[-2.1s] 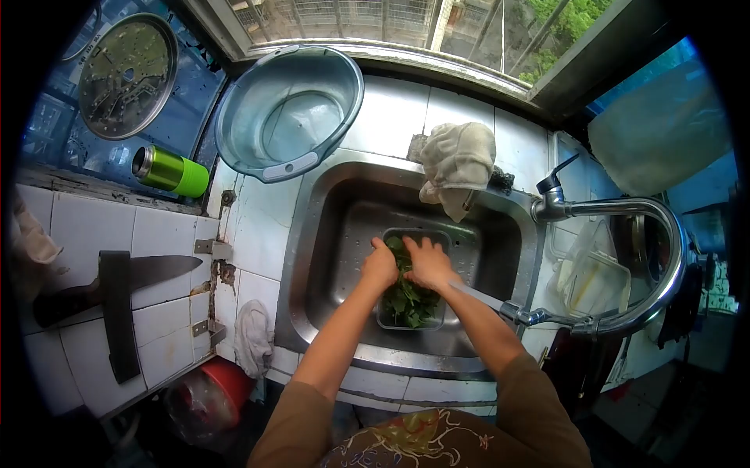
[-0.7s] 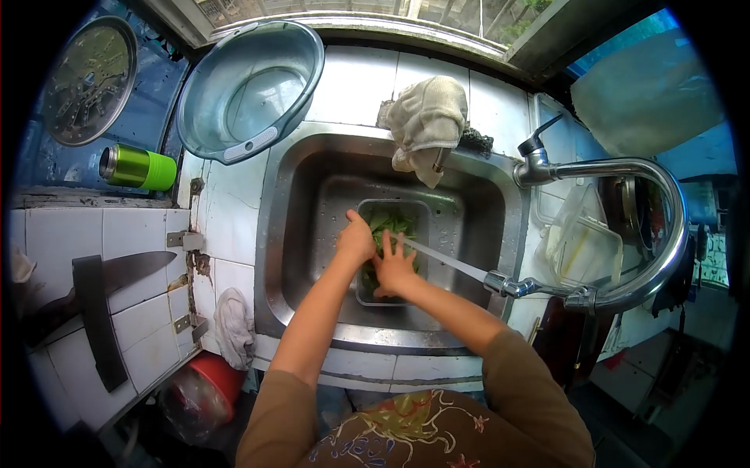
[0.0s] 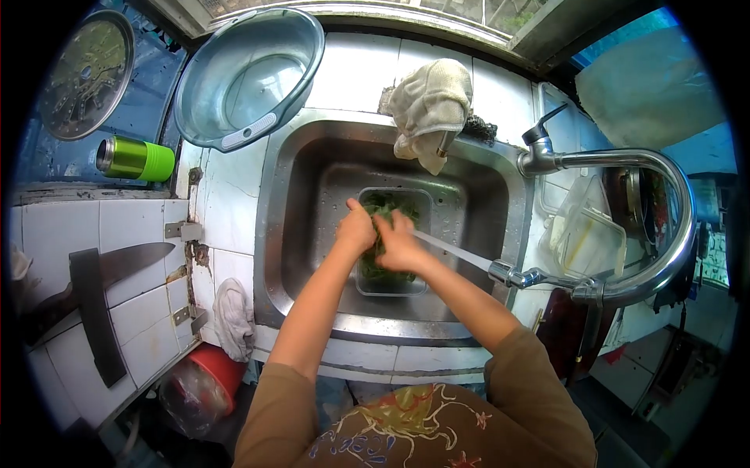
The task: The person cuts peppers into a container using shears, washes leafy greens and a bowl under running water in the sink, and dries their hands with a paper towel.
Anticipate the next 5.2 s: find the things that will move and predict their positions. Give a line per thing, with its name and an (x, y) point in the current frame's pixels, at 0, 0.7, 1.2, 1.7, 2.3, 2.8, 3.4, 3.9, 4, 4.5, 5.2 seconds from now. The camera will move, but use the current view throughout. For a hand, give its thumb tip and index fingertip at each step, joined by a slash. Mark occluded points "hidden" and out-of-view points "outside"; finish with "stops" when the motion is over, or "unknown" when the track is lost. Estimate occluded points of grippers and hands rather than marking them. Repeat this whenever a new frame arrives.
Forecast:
bunch of leafy greens: (388, 242) (387, 246) (386, 257) (387, 260) (390, 255) (382, 252) (389, 252) (390, 255) (389, 259) (385, 251) (393, 254)
right hand: (371, 261)/(383, 215) (391, 249)/(393, 223) (384, 247)/(379, 222) (373, 240)/(374, 208) (378, 260)/(375, 220) (381, 233)/(393, 206) (377, 219)/(394, 206) (389, 253)/(381, 232) (387, 244)/(383, 224) (389, 263)/(379, 223) (393, 243)/(393, 214)

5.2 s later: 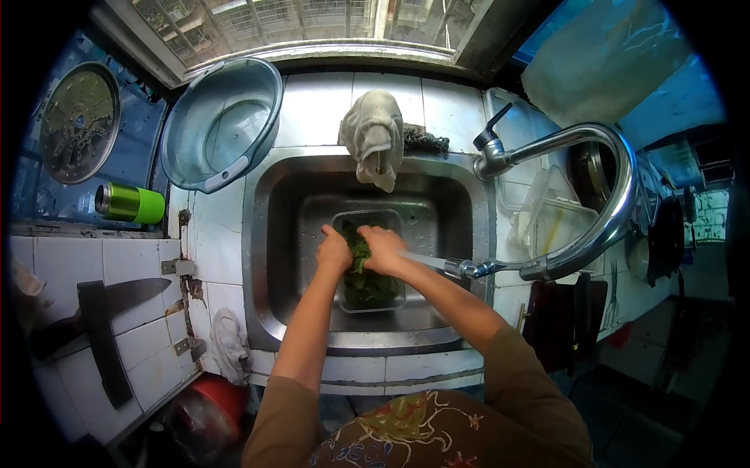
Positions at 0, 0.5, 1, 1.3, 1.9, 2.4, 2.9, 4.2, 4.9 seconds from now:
bunch of leafy greens: (368, 271) (367, 260) (367, 270) (362, 262) (362, 262) (365, 278) (368, 254) (371, 261) (369, 270)
black faucet lever handle: (497, 118) (497, 118) (497, 118) (497, 118) (497, 118) (497, 118) (497, 118) (516, 120) (505, 122)
left hand: (347, 248)/(324, 231) (350, 253)/(323, 233) (346, 250)/(323, 232) (349, 251)/(323, 232) (347, 251)/(326, 232) (349, 251)/(326, 233) (346, 252)/(324, 229) (344, 253)/(325, 233) (345, 282)/(330, 263)
right hand: (367, 261)/(363, 234) (366, 276)/(360, 269) (358, 245)/(362, 231) (363, 280)/(367, 247) (371, 269)/(370, 246) (359, 249)/(354, 224) (374, 284)/(359, 265) (485, 135)/(489, 127) (345, 253)/(350, 233)

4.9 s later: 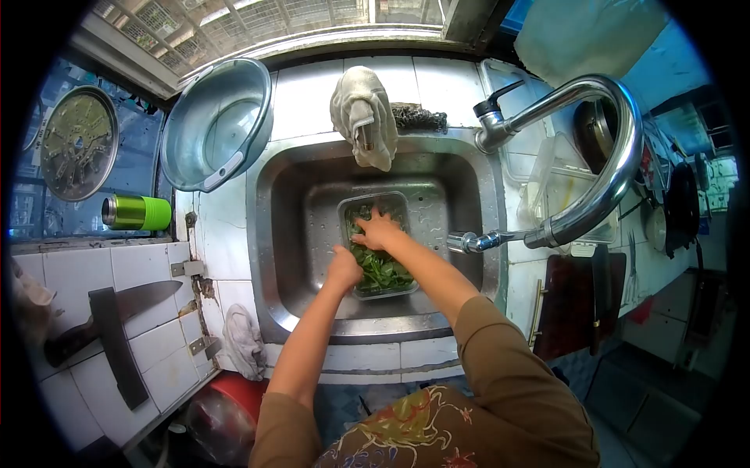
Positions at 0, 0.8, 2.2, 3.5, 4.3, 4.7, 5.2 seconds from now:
clear rectangular plastic container: (379, 246) (378, 246) (376, 245) (377, 245) (383, 236) (389, 233) (394, 238)
bunch of leafy greens: (380, 255) (379, 255) (382, 268) stops
left hand: (355, 269)/(338, 251) (362, 267)/(337, 251) (363, 264)/(336, 251) (358, 265)/(337, 252) (356, 248)/(348, 246) (355, 235)/(350, 238) (364, 229)/(359, 227)
right hand: (353, 240)/(357, 219) (365, 270)/(357, 251) (362, 268)/(364, 253) (358, 252)/(370, 245) (359, 254)/(374, 254) (355, 251)/(369, 258) (361, 247)/(362, 248)

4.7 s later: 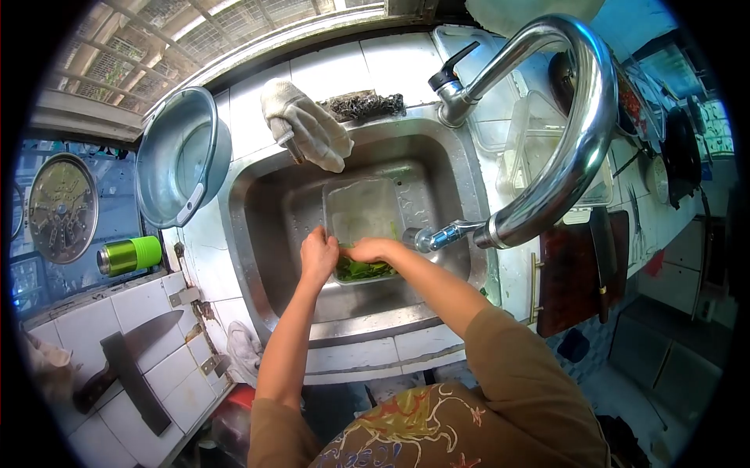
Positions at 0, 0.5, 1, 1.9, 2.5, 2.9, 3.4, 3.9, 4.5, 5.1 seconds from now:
clear rectangular plastic container: (364, 228) (374, 232) (381, 234) (385, 244) (374, 253) (381, 260) (386, 275) (376, 286) (371, 302) (391, 272)
bunch of leafy greens: (364, 267) (363, 267) (358, 274) (340, 288) (326, 285) (329, 287) (319, 288) (321, 291) (316, 296) (333, 275)
left hand: (330, 237)/(326, 240) (336, 230)/(333, 228) (338, 230)/(333, 225) (336, 238)/(334, 227) (330, 245)/(329, 238) (340, 247)/(336, 238) (344, 243)/(343, 236) (343, 241)/(337, 235) (333, 253)/(327, 251) (328, 252)/(324, 227)
right hand: (336, 251)/(355, 253) (339, 247)/(343, 246) (335, 251)/(345, 242) (331, 253)/(335, 260) (333, 263)/(348, 256) (331, 250)/(356, 233) (324, 256)/(334, 237) (332, 263)/(337, 251) (331, 284)/(333, 270) (350, 249)/(349, 238)

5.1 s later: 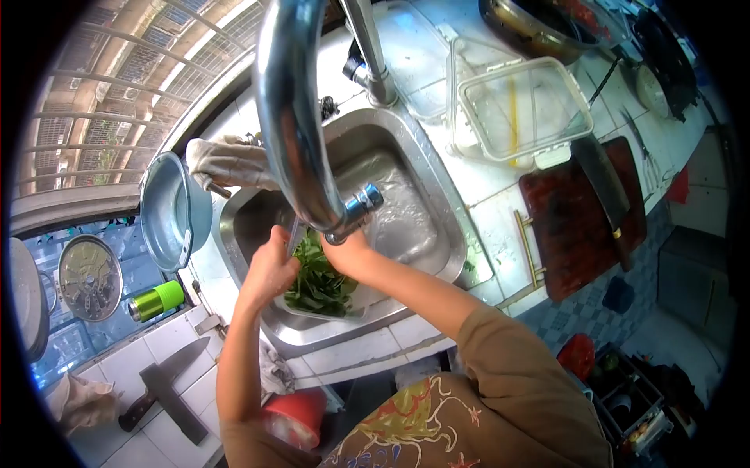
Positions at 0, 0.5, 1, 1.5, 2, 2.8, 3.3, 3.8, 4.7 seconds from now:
clear rectangular plastic container: (325, 269) (349, 218) (318, 235) (318, 235) (332, 233) (327, 231) (335, 231) stops
bunch of leafy greens: (320, 278) (372, 233) (372, 233) (372, 233) (368, 241) (357, 236) (345, 235) stops
left hand: (291, 261)/(285, 240) (337, 239)/(325, 225) (335, 228)/(313, 210) (340, 202)/(358, 198) (328, 239)/(320, 235) (335, 259)/(326, 247) (339, 253)/(332, 245) (341, 247)/(332, 244) (342, 249)/(326, 245)
right hand: (324, 252)/(324, 241) (392, 34)/(391, 44) (355, 22)/(350, 28) (338, 210)/(338, 215) (340, 224)/(342, 206) (352, 238)/(335, 222) (330, 230)/(337, 212) (331, 224)/(329, 206) (330, 222)/(340, 208)

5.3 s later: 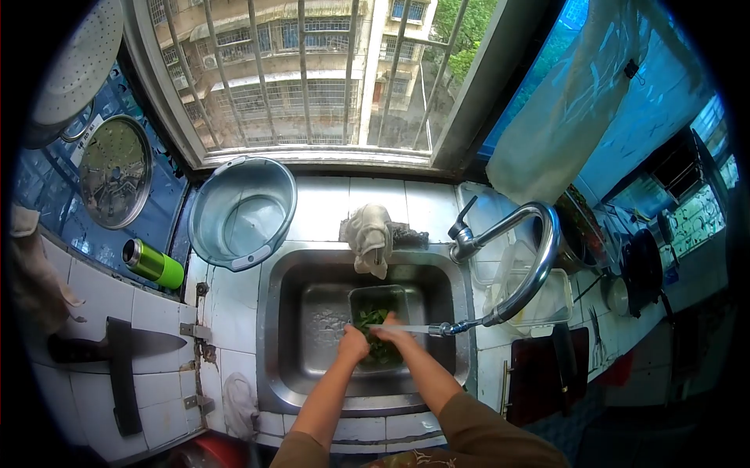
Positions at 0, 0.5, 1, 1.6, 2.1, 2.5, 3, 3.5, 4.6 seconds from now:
bunch of leafy greens: (377, 335) (371, 324) (376, 330) (380, 324) (382, 340) (376, 338) (381, 336) (381, 317) (377, 330)
right hand: (368, 328)/(387, 311) (376, 324)/(380, 305) (382, 315)/(390, 307) (374, 355)/(366, 325) (372, 336)/(377, 335) (368, 321)/(368, 312) (369, 334)/(367, 320) (371, 364)/(375, 337) (375, 319)/(370, 308)

